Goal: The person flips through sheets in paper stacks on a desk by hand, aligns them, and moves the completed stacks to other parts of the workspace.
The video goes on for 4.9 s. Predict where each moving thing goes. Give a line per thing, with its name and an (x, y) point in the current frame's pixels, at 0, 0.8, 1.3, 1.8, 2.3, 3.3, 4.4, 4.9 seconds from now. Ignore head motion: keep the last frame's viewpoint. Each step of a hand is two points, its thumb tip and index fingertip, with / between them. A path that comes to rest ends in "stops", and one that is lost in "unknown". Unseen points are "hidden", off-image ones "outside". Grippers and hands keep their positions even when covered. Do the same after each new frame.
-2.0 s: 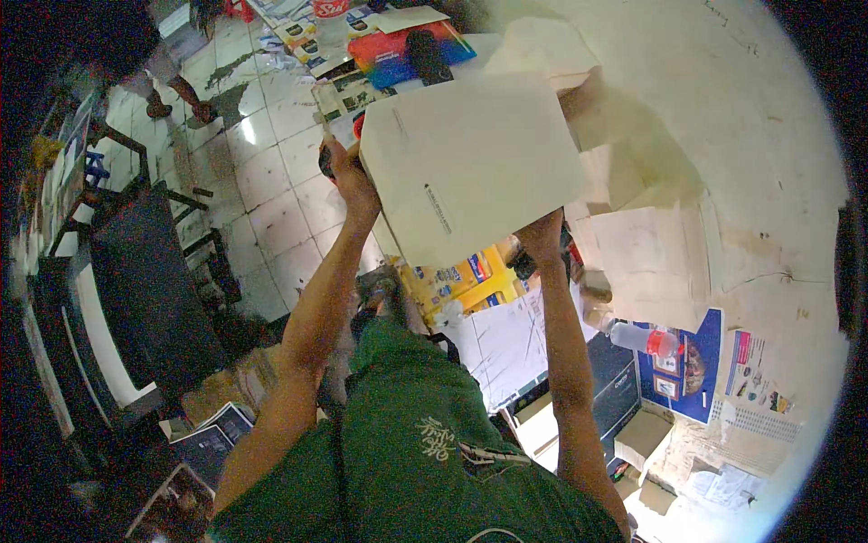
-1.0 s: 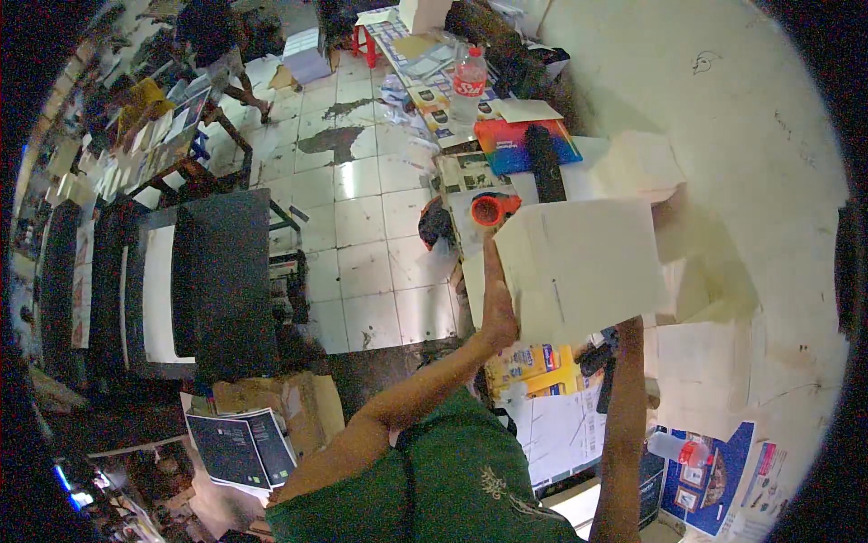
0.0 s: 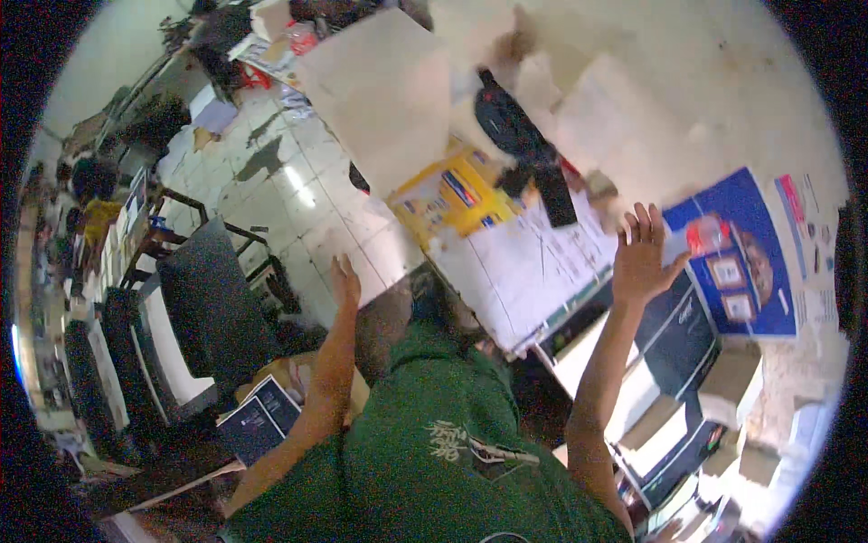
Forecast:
left hand: (343, 266)/(338, 262) (399, 296)/(397, 286) (333, 384)/(331, 381) (428, 390)/(424, 380) outside outside (514, 419)/(515, 404) (445, 453)/(443, 441)
right hand: (689, 254)/(650, 208) (514, 423)/(519, 414) (499, 470)/(506, 461) (536, 431)/(534, 429) (530, 471)/(527, 471) outside outside outside

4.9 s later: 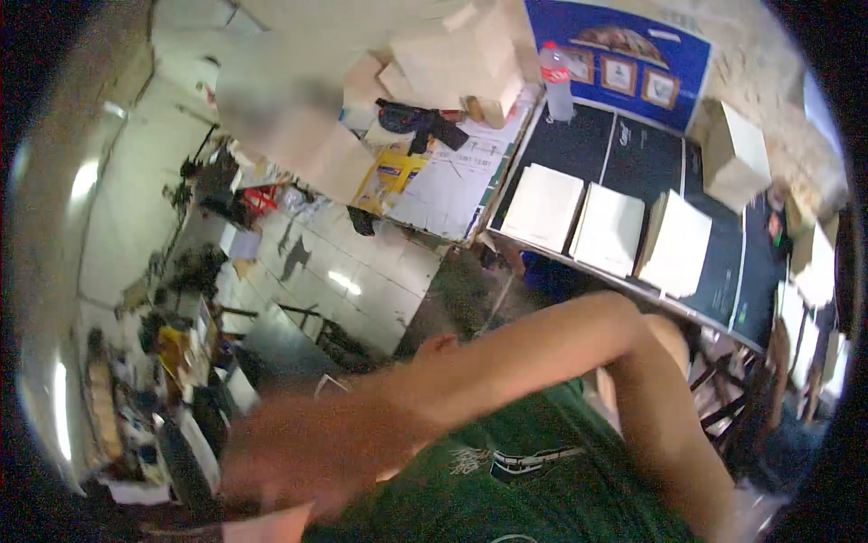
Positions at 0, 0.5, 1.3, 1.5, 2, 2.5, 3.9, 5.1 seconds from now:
bundle of cream paper sheets: (681, 246) (681, 246) (681, 246) (681, 246) (681, 246) (693, 243) (688, 241) (608, 229)
left hand: (457, 347)/(456, 341) (510, 328)/(508, 326) (538, 210)/(529, 209) (539, 209)/(532, 211) (548, 193)/(538, 184) (630, 228)/(627, 215) (452, 265)/(441, 258) (579, 269)/(586, 260)
right hand: (317, 438)/(281, 411) (591, 337)/(591, 331) (597, 224)/(603, 223) (661, 253)/(671, 257) (665, 252)/(675, 256) (661, 246)/(673, 241) (663, 250)/(675, 233) (596, 264)/(598, 240)

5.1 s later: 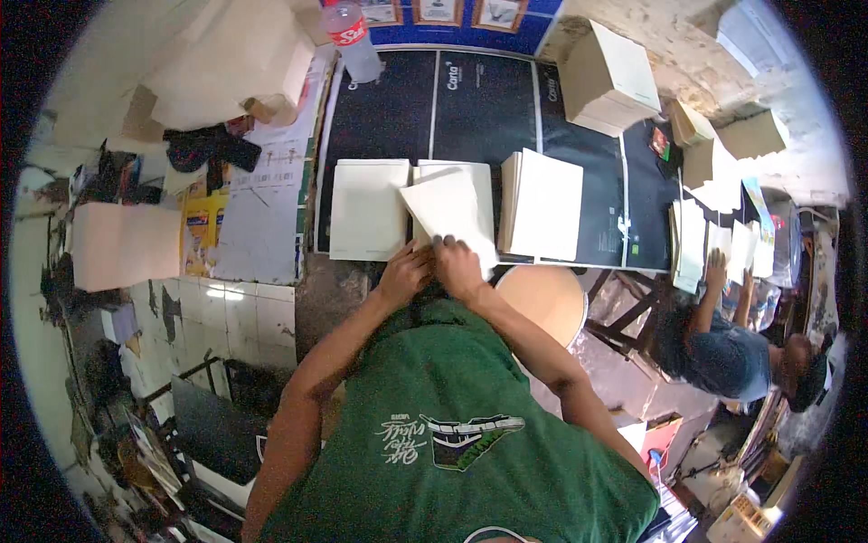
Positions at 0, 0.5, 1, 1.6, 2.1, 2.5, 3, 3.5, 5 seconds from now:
bundle of cream paper sheets: (449, 217) (430, 197) (366, 211) (358, 202) (369, 210) (320, 206) (263, 245) stops
left hand: (428, 273)/(433, 260) (362, 263)/(361, 229) (328, 212)/(341, 208) (347, 213)/(327, 195) (367, 217)/(347, 210) (318, 216)/(315, 212) (257, 246)/(246, 240) stops
right hand: (445, 264)/(439, 234) (464, 254)/(454, 214) (388, 260)/(371, 229) (394, 214)/(402, 195) (381, 215)/(400, 199) (375, 231)/(390, 206) (516, 219)/(542, 220) (575, 184)/(595, 203) (517, 213)/(535, 197)

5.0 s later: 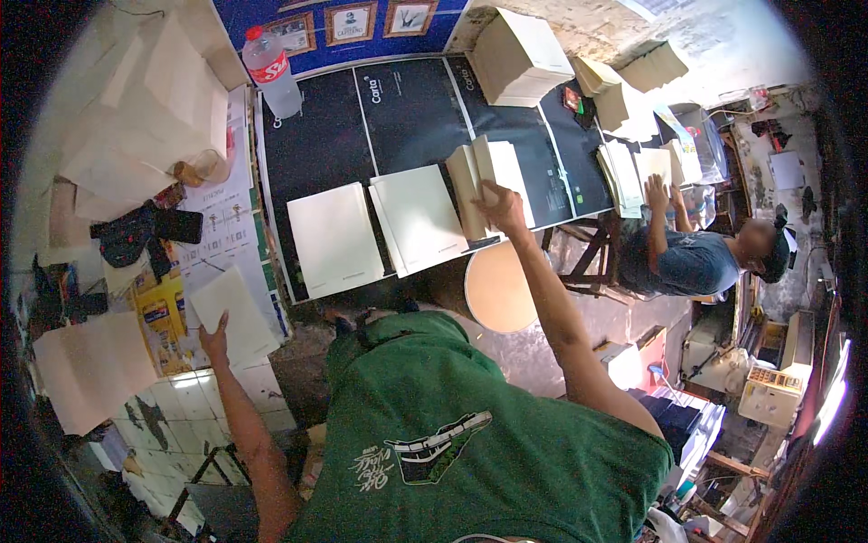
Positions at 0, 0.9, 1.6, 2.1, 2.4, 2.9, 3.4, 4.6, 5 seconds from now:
bundle of cream paper sheets: (499, 183) (501, 183) (452, 193) (410, 239) (387, 210) (306, 240) (237, 311) stops
left hand: (225, 315)/(207, 316) (225, 313)/(201, 318) (418, 293)/(420, 275) (417, 288)/(415, 270) (336, 305)/(333, 276) (278, 307)/(267, 297) (201, 335)/(205, 332) (231, 316)/(224, 312) (269, 289)/(262, 285)
right hand: (474, 201)/(485, 182) (474, 203)/(484, 179) (454, 225)/(457, 185) (428, 283)/(428, 248) (432, 254)/(414, 222) (344, 261)/(310, 244) (264, 351)/(241, 320) (466, 204)/(486, 198) (481, 206)/(490, 195)

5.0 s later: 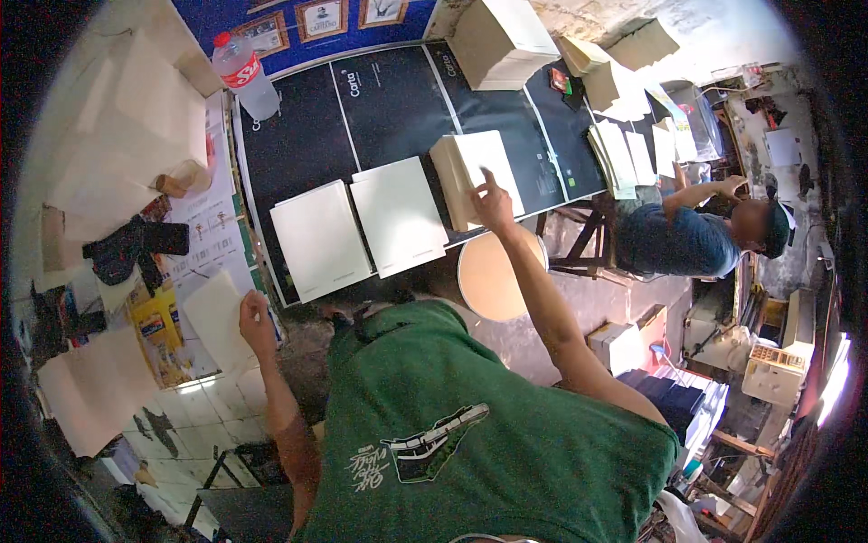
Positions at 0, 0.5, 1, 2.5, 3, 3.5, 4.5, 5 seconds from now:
bundle of cream paper sheets: (487, 176) (486, 175) (484, 177) (330, 224) (213, 292) (225, 328) (223, 320) (223, 320)
left hand: (259, 295)/(252, 291) (266, 302)/(258, 297) (264, 307)/(257, 302) (323, 312)/(321, 288) (212, 358)/(204, 353) (199, 336)/(187, 330) (216, 332)/(213, 323) (271, 296)/(263, 285)
right hand: (467, 196)/(476, 183) (463, 194)/(472, 173) (459, 199)/(468, 175) (383, 254)/(356, 229) (272, 297)/(233, 277) (239, 312)/(242, 271) (412, 195)/(425, 188) (465, 198)/(475, 184)

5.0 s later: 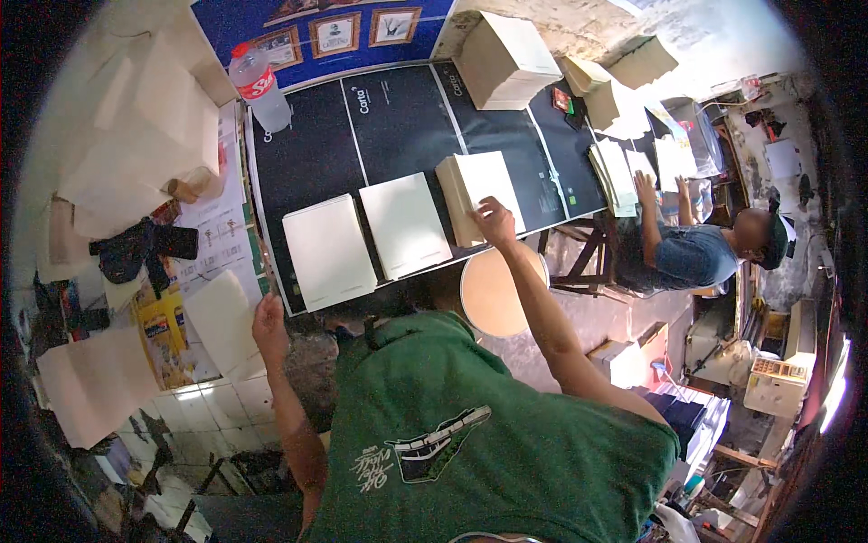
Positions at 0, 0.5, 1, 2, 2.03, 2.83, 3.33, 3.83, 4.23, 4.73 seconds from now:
bundle of cream paper sheets: (488, 194) (491, 193) (491, 193) (487, 192) (490, 193) (456, 193) (407, 240) (334, 259) (277, 266) (227, 327)
left hand: (277, 303)/(270, 293) (283, 306)/(276, 299) (285, 307)/(277, 297) (366, 264)/(361, 249) (374, 264)/(369, 249) (411, 271)/(412, 248) (398, 286)/(390, 259) (322, 312)/(323, 298) (259, 321)/(248, 311) (202, 332)/(198, 325)
right hand: (470, 215)/(480, 202) (466, 217)/(475, 203) (473, 216)/(476, 192) (473, 218)/(473, 189) (475, 217)/(475, 187) (479, 252)/(474, 216) (435, 277)/(426, 248) (363, 297)/(338, 278) (314, 280)/(288, 266) (251, 349)/(237, 321)

